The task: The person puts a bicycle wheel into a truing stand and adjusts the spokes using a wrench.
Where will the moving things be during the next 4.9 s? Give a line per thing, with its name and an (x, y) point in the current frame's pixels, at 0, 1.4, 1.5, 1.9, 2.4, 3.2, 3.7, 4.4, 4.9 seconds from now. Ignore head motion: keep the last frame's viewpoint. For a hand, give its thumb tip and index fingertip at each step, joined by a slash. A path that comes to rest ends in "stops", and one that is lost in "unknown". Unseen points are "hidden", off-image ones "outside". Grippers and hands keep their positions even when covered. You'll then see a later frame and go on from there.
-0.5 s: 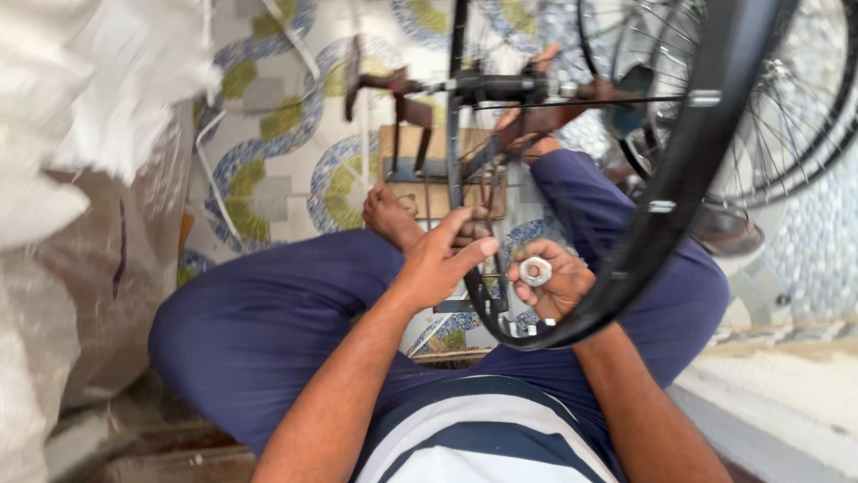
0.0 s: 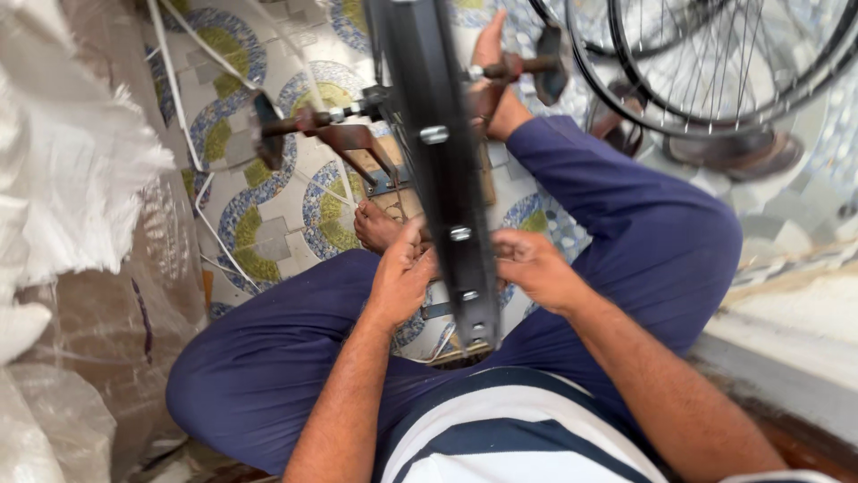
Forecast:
black spoked bicycle wheel: (418, 99) (393, 100) (391, 98) (386, 100) (397, 98) (364, 111) (365, 113) (403, 110) (402, 110)
small round silver spoke wrench: hidden (451, 281) (458, 277) (458, 273) (450, 287) (411, 265) (436, 275) (466, 293) (459, 287)
left hand: (440, 254)/(436, 221) (424, 244)/(427, 233) (426, 248)/(430, 240) (431, 253)/(434, 249) (469, 293)/(452, 272) (439, 284)/(439, 257) (445, 290)/(433, 262) (466, 289)/(438, 288) (447, 327)/(464, 285)
right hand: (486, 268)/(473, 255) (452, 296)/(462, 269) (463, 293)/(474, 270) (464, 275)/(452, 260) (483, 314)/(477, 295) (470, 343)/(467, 333) (470, 354)/(467, 336) (468, 356)/(472, 340) (480, 371)/(498, 347)

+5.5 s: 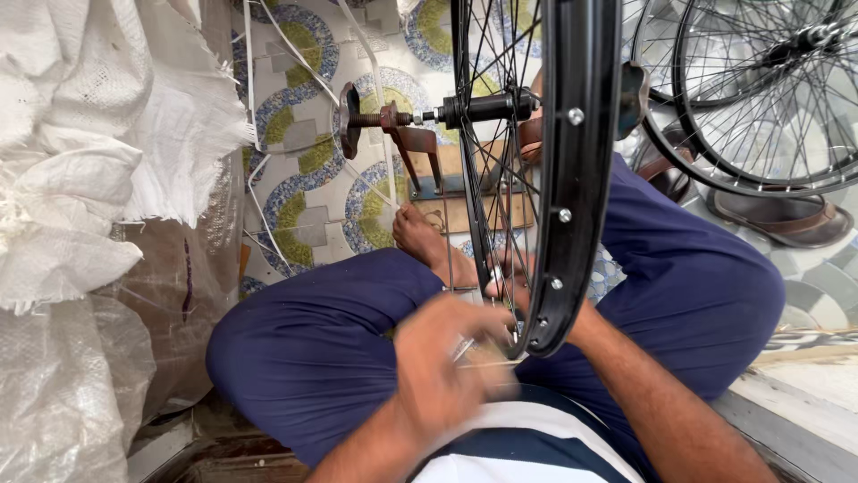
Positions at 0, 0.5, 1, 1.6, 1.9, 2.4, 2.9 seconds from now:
small round silver spoke wrench: (497, 276) (560, 272) (556, 274) (525, 277) (490, 276) (487, 277) (490, 291)
left hand: (506, 346)/(490, 309) (493, 353)/(492, 323) (498, 351)/(495, 322) (510, 367)/(499, 328) (472, 251)/(466, 236) (477, 251)/(475, 246) (497, 311)/(501, 282)
right hand: (487, 297)/(485, 271) (548, 285)/(552, 258) (550, 285)/(554, 256) (527, 287)/(523, 255) (496, 292)/(487, 262) (485, 294)/(491, 268) (521, 337)/(521, 321)

